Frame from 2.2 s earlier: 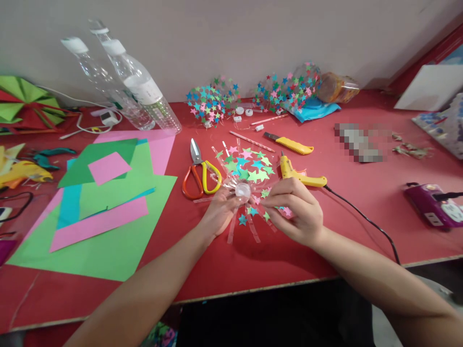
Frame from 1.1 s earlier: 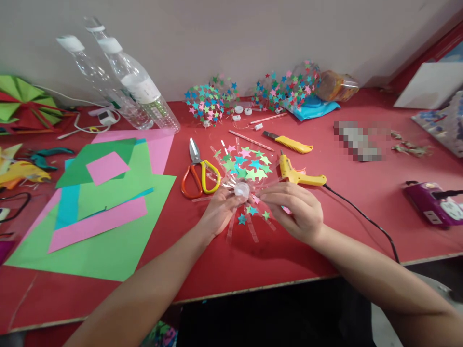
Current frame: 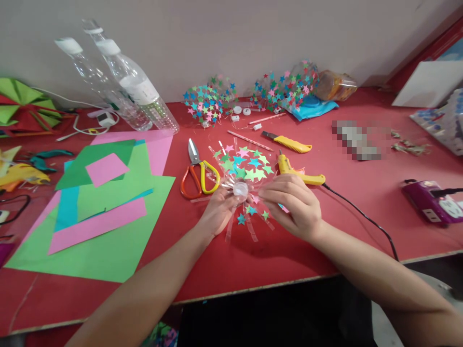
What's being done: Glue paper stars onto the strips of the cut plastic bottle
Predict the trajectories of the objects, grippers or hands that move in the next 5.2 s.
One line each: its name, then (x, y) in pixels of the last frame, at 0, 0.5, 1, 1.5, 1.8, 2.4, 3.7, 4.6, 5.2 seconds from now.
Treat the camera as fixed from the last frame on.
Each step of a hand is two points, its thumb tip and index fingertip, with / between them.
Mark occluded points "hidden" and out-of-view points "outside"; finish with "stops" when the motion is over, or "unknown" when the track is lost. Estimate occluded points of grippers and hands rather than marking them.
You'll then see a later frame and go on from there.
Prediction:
right hand: (267, 204)/(259, 200) (271, 202)/(267, 194) (267, 199)/(265, 199) (261, 203)/(262, 191) (276, 206)/(275, 199) (258, 197)/(262, 199) (264, 208)/(271, 200) (272, 197)/(270, 194) (274, 196)/(273, 195)

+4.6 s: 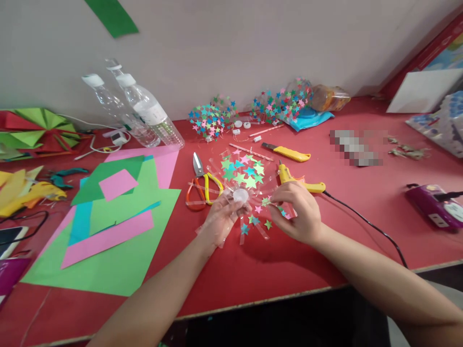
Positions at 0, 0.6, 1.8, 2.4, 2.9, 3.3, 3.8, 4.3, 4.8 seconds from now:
cut plastic bottle top with star-covered strips: (241, 191) (244, 191) (240, 188) (242, 190) (243, 190) (243, 191) (249, 194) stops
left hand: (245, 202)/(240, 195) (247, 203)/(245, 197) (244, 199)/(240, 192) (246, 201)/(242, 195) (246, 202)/(243, 196) (247, 201)/(243, 195) (254, 208)/(250, 201) (256, 207)/(256, 201) (252, 205)/(251, 200)
right hand: (273, 206)/(270, 204) (274, 205)/(272, 204) (271, 203)/(263, 204) (273, 204)/(268, 207) (270, 206)/(266, 200) (263, 206)/(266, 199) (267, 204)/(265, 209) (267, 205)/(266, 210) (271, 204)/(270, 201)

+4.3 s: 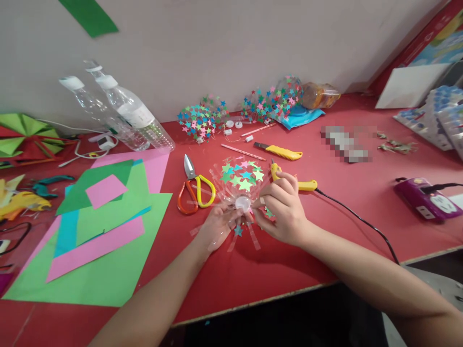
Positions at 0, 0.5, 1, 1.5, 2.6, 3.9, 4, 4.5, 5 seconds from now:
cut plastic bottle top with star-covered strips: (242, 197) (241, 194) (240, 195) (235, 192) (229, 189) (235, 187) stops
left hand: (247, 209)/(247, 202) (243, 207)/(243, 202) (243, 207)/(241, 203) (240, 206)/(238, 204) (235, 202)/(225, 194) (231, 203)/(226, 190) (231, 203)/(226, 191) (225, 203)/(221, 189) unknown
right hand: (257, 206)/(256, 211) (260, 205)/(259, 202) (259, 203)/(260, 201) (299, 185)/(280, 188) (279, 172)/(276, 168) (260, 172)/(254, 176) (261, 174)/(255, 176) (266, 174)/(266, 165) (297, 185)/(292, 178)

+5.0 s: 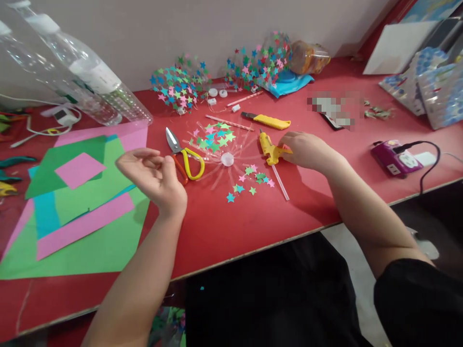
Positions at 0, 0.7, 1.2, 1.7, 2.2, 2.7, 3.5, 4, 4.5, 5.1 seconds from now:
yellow hot glue gun: (273, 151) (273, 142) (277, 135) (294, 132) (277, 168) (271, 186) (268, 178) (280, 151) (275, 176) (273, 179)
light green paper star: (252, 190) (252, 190) (257, 192) (262, 195) (257, 182) (255, 185) (252, 191) (239, 175) (221, 165) (222, 166)
right hand: (285, 152)/(280, 147) (282, 153)/(277, 141) (276, 147)/(279, 142) (280, 149)/(281, 143) (261, 182)/(267, 177) (265, 190)/(268, 188) (250, 191)/(256, 184) (251, 170)/(253, 167) (258, 191)/(261, 192) (258, 193)/(262, 195)

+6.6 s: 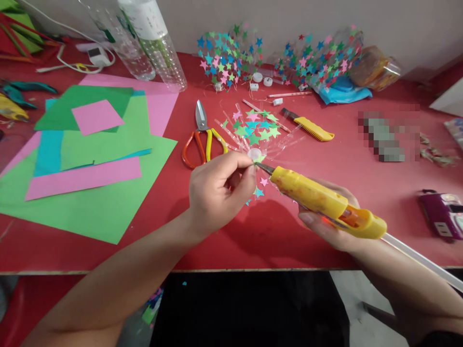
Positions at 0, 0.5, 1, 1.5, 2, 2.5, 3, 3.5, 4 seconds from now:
yellow hot glue gun: (321, 200) (324, 199) (325, 200) (322, 199) (322, 200) (321, 200) (315, 170) (311, 151) (311, 151)
light green paper star: (258, 161) (259, 159) (259, 161) (258, 162) (259, 161) (258, 160) (259, 166) (267, 165) (275, 183)
left hand: (251, 168)/(254, 179) (252, 167)/(256, 179) (251, 168)/(257, 179) (252, 167)/(256, 178) (251, 167)/(256, 179) (251, 167)/(254, 179) (253, 174)/(256, 181) (259, 165)/(259, 180) (268, 184)/(264, 198)
right hand: (293, 213)/(306, 215) (295, 212)/(312, 223) (295, 211)/(309, 215) (296, 210)/(310, 216) (295, 209)/(309, 216) (293, 209)/(298, 209) unknown

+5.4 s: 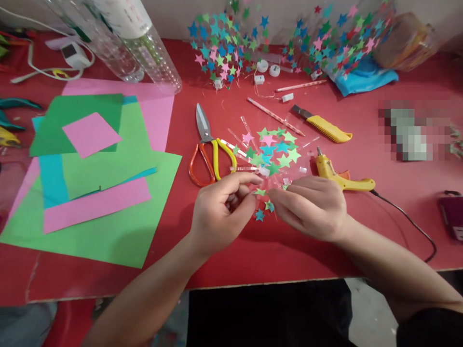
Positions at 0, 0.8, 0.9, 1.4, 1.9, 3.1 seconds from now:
right hand: (275, 197)/(270, 196) (271, 196)/(269, 194) (271, 195)/(270, 193) (272, 196)/(270, 196) (272, 197)/(268, 194) (270, 188)/(271, 193)

